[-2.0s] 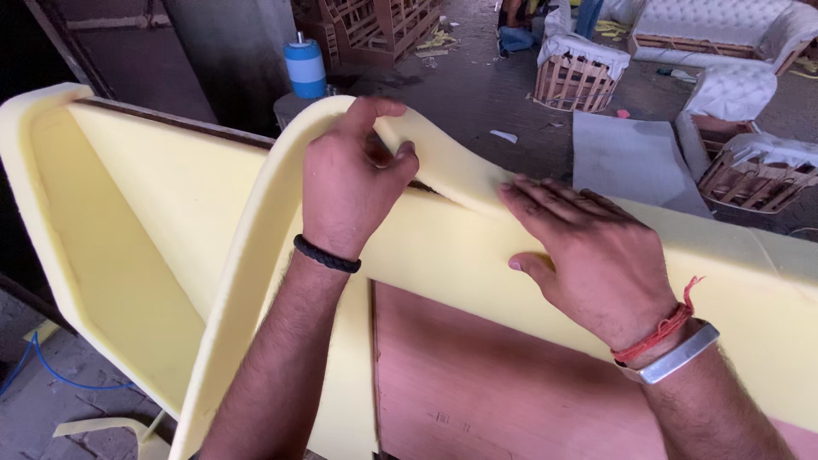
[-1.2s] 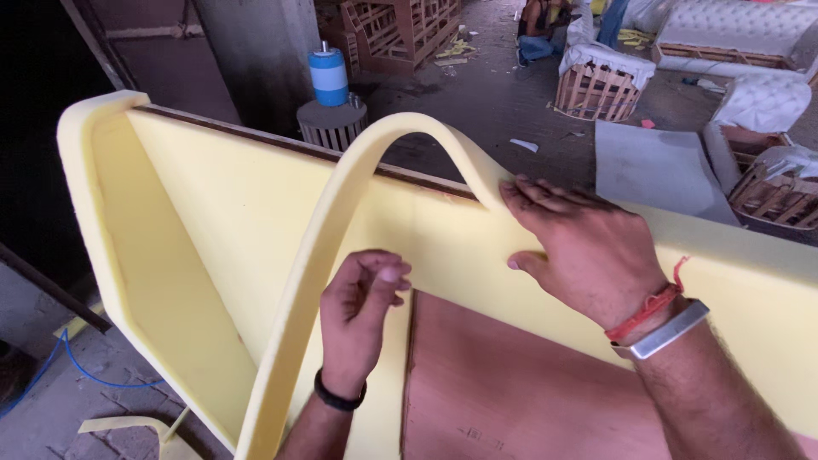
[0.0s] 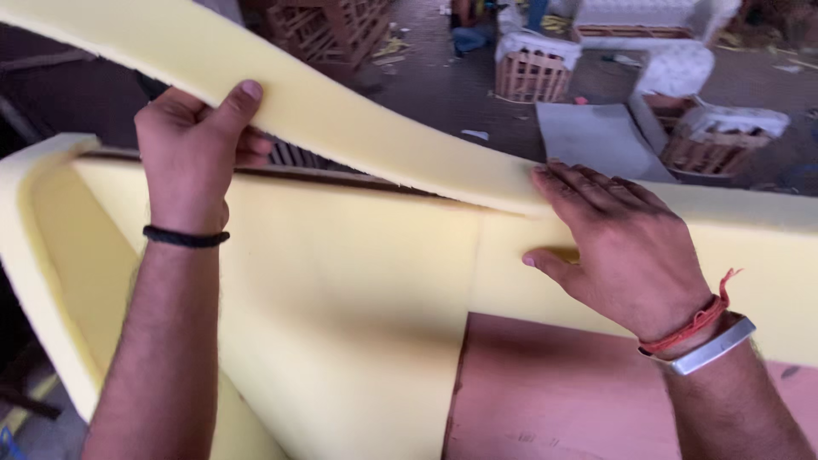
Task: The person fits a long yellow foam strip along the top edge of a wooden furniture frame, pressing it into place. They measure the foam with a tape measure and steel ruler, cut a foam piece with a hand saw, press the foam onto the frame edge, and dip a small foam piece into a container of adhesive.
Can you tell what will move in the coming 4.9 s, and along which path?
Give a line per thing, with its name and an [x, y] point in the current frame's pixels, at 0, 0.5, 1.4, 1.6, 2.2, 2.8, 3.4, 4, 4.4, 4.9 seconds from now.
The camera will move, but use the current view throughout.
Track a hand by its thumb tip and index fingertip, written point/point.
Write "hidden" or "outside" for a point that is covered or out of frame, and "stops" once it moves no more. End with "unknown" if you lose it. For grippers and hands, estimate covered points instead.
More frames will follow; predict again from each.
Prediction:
long yellow foam strip: [428, 164] [406, 176] [369, 162] [369, 162] [333, 153] [302, 154] [268, 158] [245, 151] [213, 148] [175, 150]
left hand: [246, 84]/[246, 103] [288, 126]/[277, 142] [298, 140]/[284, 140] [303, 141]/[282, 151] [305, 144]/[279, 158] [216, 97]/[139, 56] [142, 76]/[40, 17] [114, 144]/[100, 115] [121, 147]/[126, 125] [100, 158]/[97, 137]
right hand: [533, 257]/[542, 172] [532, 267]/[549, 176] [432, 245]/[434, 167] [433, 240]/[434, 160] [376, 231]/[355, 135] [343, 230]/[324, 141] [323, 224]/[315, 150] [303, 221]/[291, 152] [250, 210]/[230, 144] [211, 215]/[195, 136]

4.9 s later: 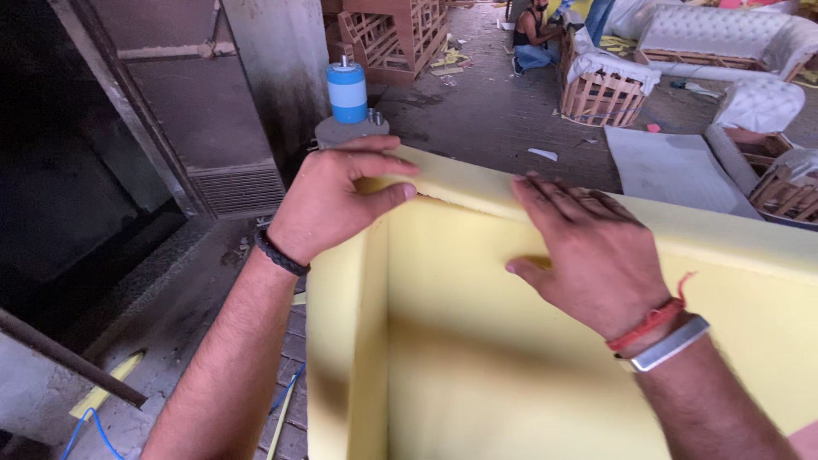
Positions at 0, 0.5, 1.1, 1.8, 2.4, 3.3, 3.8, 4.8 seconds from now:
long yellow foam strip: [498, 192] [604, 220] [606, 225] [616, 234] [728, 252] outside outside outside
left hand: [407, 191]/[409, 169] [402, 184]/[413, 177] [396, 205]/[422, 197] [452, 260]/[466, 179] [523, 270]/[546, 199] [643, 311]/[665, 239] [724, 341]/[759, 252] outside
right hand: [515, 266]/[526, 178] [470, 262]/[474, 183] [474, 267]/[465, 189] [473, 271]/[480, 187] [564, 292]/[609, 196] [662, 327]/[706, 234] [734, 347]/[793, 261] outside

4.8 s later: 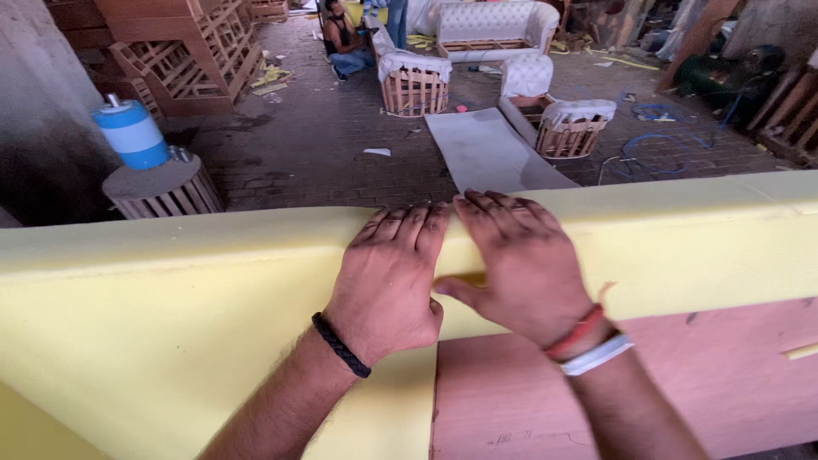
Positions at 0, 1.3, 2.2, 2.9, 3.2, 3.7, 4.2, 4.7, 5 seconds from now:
long yellow foam strip: [447, 224] [305, 218] [314, 239] [601, 237] [654, 228] [733, 227] [795, 233] hidden hidden
left hand: [427, 294]/[439, 203] [182, 249]/[132, 210] [100, 274]/[57, 238] [594, 318]/[554, 233] [656, 299]/[620, 218] [760, 305]/[717, 216] outside outside outside
right hand: [443, 279]/[467, 198] [409, 218]/[432, 198] [82, 328]/[141, 235] [634, 249]/[645, 214] [717, 259]/[726, 216] outside outside outside outside

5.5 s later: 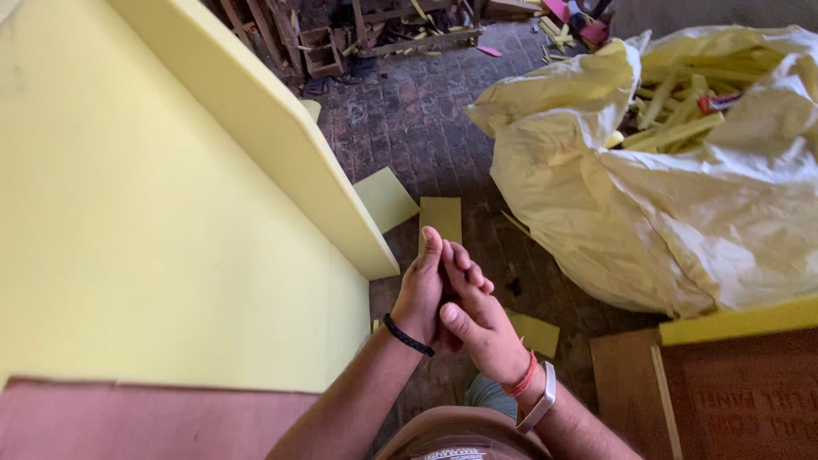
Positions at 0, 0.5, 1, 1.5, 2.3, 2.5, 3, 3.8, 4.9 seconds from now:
flat steel saw blade: hidden outside outside outside outside outside outside outside [405, 96]
left hand: [430, 232]/[456, 258] [430, 47]/[445, 68] outside outside outside outside outside outside [428, 119]/[420, 130]
right hand: [443, 309]/[445, 249] [430, 102]/[429, 68] outside outside outside outside outside outside [384, 89]/[421, 112]

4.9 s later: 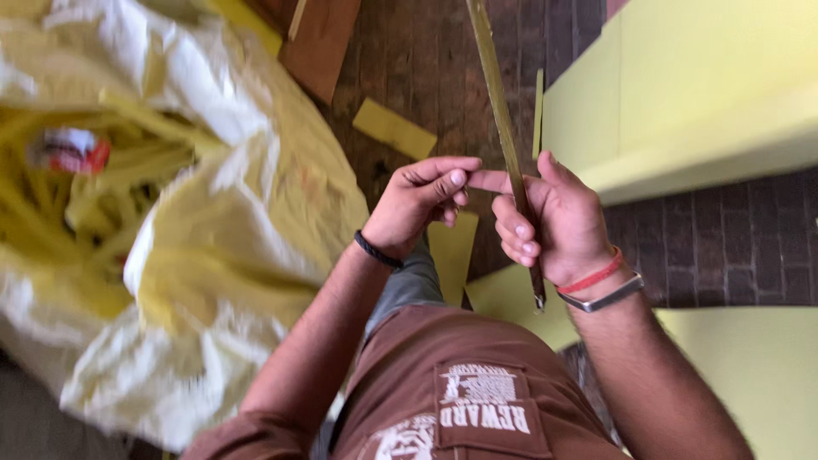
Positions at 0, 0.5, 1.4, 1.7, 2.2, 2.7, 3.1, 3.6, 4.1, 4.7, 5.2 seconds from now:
flat steel saw blade: [507, 147] outside outside outside outside outside outside outside outside outside outside
left hand: [455, 176]/[472, 166] outside outside outside outside outside outside outside outside outside outside
right hand: [556, 148]/[467, 184] outside outside outside outside outside outside outside outside outside outside

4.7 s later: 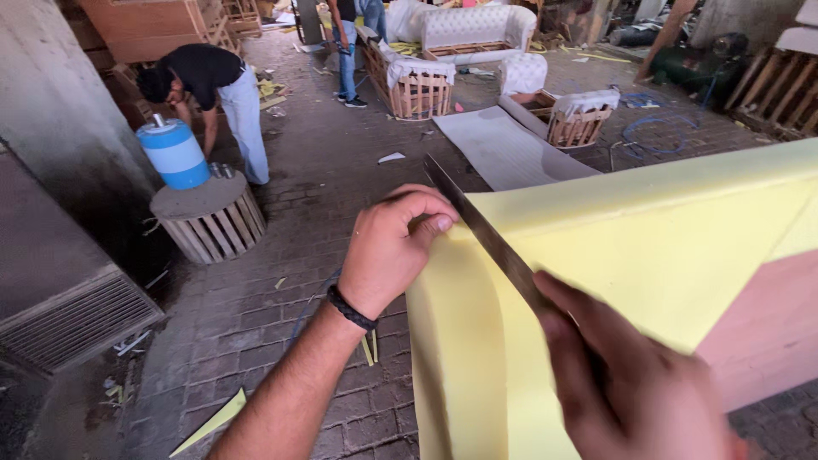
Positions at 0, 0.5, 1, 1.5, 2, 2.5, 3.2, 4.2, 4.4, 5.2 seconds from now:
long yellow foam strip: [626, 185] [632, 188] [651, 187] [635, 194] [650, 182] [653, 185] [676, 186] [599, 200] stops
flat steel saw blade: [498, 249] [528, 263] [546, 171] [482, 160] [492, 151] [502, 164] [499, 164] [498, 129] [536, 185] [517, 226]
left hand: [449, 220]/[449, 214] [458, 216]/[457, 211] [411, 196]/[411, 165] [461, 208]/[458, 205] [464, 195]/[462, 185] [446, 199]/[447, 192] [471, 227]/[478, 201] [432, 209]/[445, 186] [445, 249]/[454, 220] [510, 307]/[529, 295]
right hand: [541, 316]/[535, 265] [574, 318]/[570, 274] [598, 249]/[598, 217] [478, 213]/[485, 205] [491, 219]/[497, 200] [487, 221]/[496, 206] [503, 205]/[505, 200] [547, 181]/[532, 167] [573, 273]/[564, 252] [479, 350]/[534, 339]

